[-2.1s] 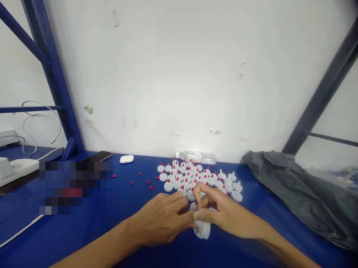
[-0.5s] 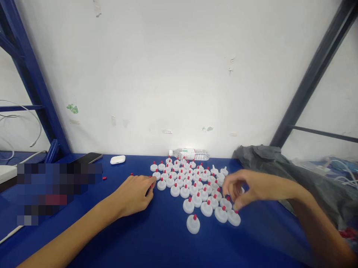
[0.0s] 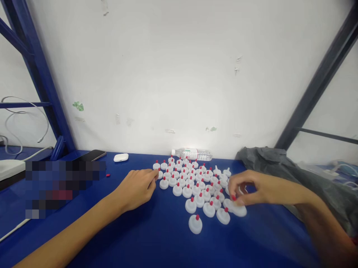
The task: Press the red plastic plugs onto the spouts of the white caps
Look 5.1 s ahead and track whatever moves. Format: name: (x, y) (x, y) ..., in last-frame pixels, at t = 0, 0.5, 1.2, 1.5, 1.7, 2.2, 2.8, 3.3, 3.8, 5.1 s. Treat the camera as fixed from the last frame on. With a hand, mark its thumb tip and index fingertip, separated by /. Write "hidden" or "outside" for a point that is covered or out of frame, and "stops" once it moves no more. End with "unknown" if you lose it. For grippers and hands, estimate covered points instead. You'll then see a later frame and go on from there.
white spouted cap: (238, 208) (190, 200) (186, 206) (220, 159) (231, 165) hidden hidden hidden hidden hidden
white spouted cap: (223, 216) (223, 216) (223, 216) (223, 216) (223, 216) (223, 216) (212, 192) (189, 205) (190, 205) hidden
left hand: (153, 179)/(155, 184) (183, 212)/(181, 206) (181, 203)/(172, 217) (166, 184)/(155, 197) (165, 197)/(158, 204) (162, 191)/(155, 198) (168, 193)/(162, 202) (183, 215)/(177, 219) (180, 207)/(176, 218) (151, 190)/(151, 189)
right hand: (235, 204)/(235, 203) (189, 206)/(185, 195) (187, 212)/(183, 200) (218, 164)/(217, 157) (228, 164)/(229, 164) (225, 183)/(222, 182) (214, 186)/(213, 189) (190, 212)/(182, 207) (187, 210)/(184, 197) (234, 206)/(229, 199)

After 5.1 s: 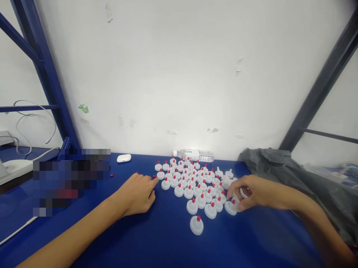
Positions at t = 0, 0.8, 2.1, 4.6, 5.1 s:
white spouted cap: (231, 208) (192, 215) (230, 190) hidden hidden
left hand: (153, 190)/(153, 190) (185, 217)/(180, 220) (160, 197)/(156, 199) outside unknown
right hand: (236, 207)/(231, 201) (188, 235)/(189, 211) (227, 188)/(229, 191) (214, 188)/(215, 189) (214, 188)/(215, 189)

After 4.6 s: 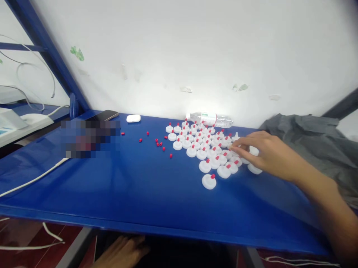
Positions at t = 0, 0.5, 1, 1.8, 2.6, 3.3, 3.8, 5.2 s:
white spouted cap: (209, 181) (209, 181) (209, 181) (209, 181) (199, 179) (203, 174) (257, 126) hidden
white spouted cap: (224, 171) (224, 171) (224, 171) (224, 171) (224, 171) (224, 171) (224, 171) (237, 169)
right hand: (233, 150)/(233, 151) (234, 150)/(233, 151) (234, 149)/(231, 151) (238, 148)/(235, 151) (199, 191)/(202, 187) (207, 177)/(205, 171) (258, 121)/(258, 122) (237, 163)/(237, 164)

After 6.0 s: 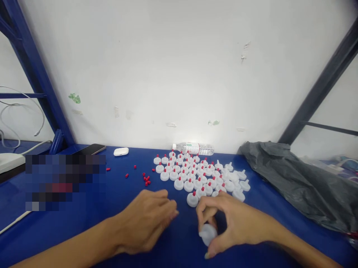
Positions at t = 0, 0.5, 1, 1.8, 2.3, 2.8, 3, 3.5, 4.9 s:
white spouted cap: (208, 234) (236, 209) stops
white spouted cap: (218, 196) (218, 196) (217, 197) (202, 254) (199, 260) (198, 245) (200, 245) (210, 214) (220, 193)
white spouted cap: (192, 199) (192, 199) (192, 199) (192, 199) (192, 199) (192, 199) (192, 199) (192, 199) (185, 216)
left hand: (172, 214)/(167, 226) (162, 192)/(161, 198) (162, 184)/(160, 190) (194, 262)/(194, 248) outside/(197, 249) (191, 250)/(184, 243) (184, 256)/(186, 253) (167, 197)/(156, 212) (182, 226)/(179, 221)
right hand: outside/(203, 228) (245, 216)/(241, 209) (221, 192)/(226, 196) outside/(196, 238) outside/(196, 232) outside/(185, 224) outside/(189, 227) (206, 221)/(204, 216) (192, 255)/(182, 225)

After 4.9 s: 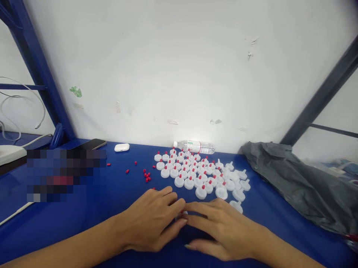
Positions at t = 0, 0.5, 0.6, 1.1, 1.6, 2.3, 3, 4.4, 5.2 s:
white spouted cap: (186, 214) (191, 219) (190, 221) (189, 231) (202, 212) (205, 213) stops
white spouted cap: (201, 192) (201, 192) (201, 192) (201, 192) (201, 192) (201, 192) (197, 190) (195, 207) (205, 186)
left hand: (181, 224)/(179, 218) (182, 220)/(178, 219) (184, 225)/(179, 219) (187, 214)/(173, 233) (168, 198)/(166, 201) (164, 194)/(164, 195) (177, 201)/(179, 199) (184, 208)/(178, 221) (166, 194)/(167, 198)
right hand: (191, 252)/(182, 223) (193, 232)/(199, 226) (193, 233)/(200, 228) (194, 248)/(200, 236) (200, 223)/(195, 215) (207, 191)/(204, 190) (204, 193)/(199, 191) (196, 220)/(196, 211) (206, 191)/(200, 184)

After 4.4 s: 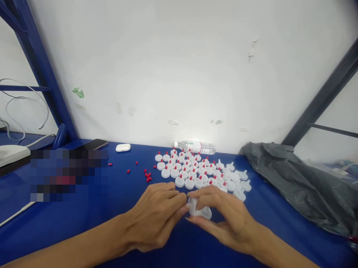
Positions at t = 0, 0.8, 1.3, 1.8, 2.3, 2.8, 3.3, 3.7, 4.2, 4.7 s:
white spouted cap: (194, 207) (205, 187) (202, 194) stops
white spouted cap: hidden hidden hidden (222, 188) (206, 173) (181, 197) (203, 186) (217, 179) (218, 191) (218, 191)
white spouted cap: hidden hidden hidden hidden hidden hidden hidden hidden (218, 181) (209, 172)
left hand: (183, 208)/(177, 221) (166, 194)/(167, 199) (152, 186)/(153, 190) (157, 185)/(156, 189) (162, 182)/(162, 186) (174, 197)/(172, 206) (161, 170)/(150, 190) (162, 187)/(163, 192) (159, 189)/(160, 194) (161, 184)/(164, 189)
right hand: (196, 220)/(195, 210) (206, 191)/(200, 184) (218, 179)/(226, 185) (220, 177)/(225, 179) (211, 174)/(209, 174) (177, 214)/(178, 194) (196, 184)/(191, 178) (213, 174)/(215, 176) (217, 186)/(219, 190) (212, 171)/(211, 171)

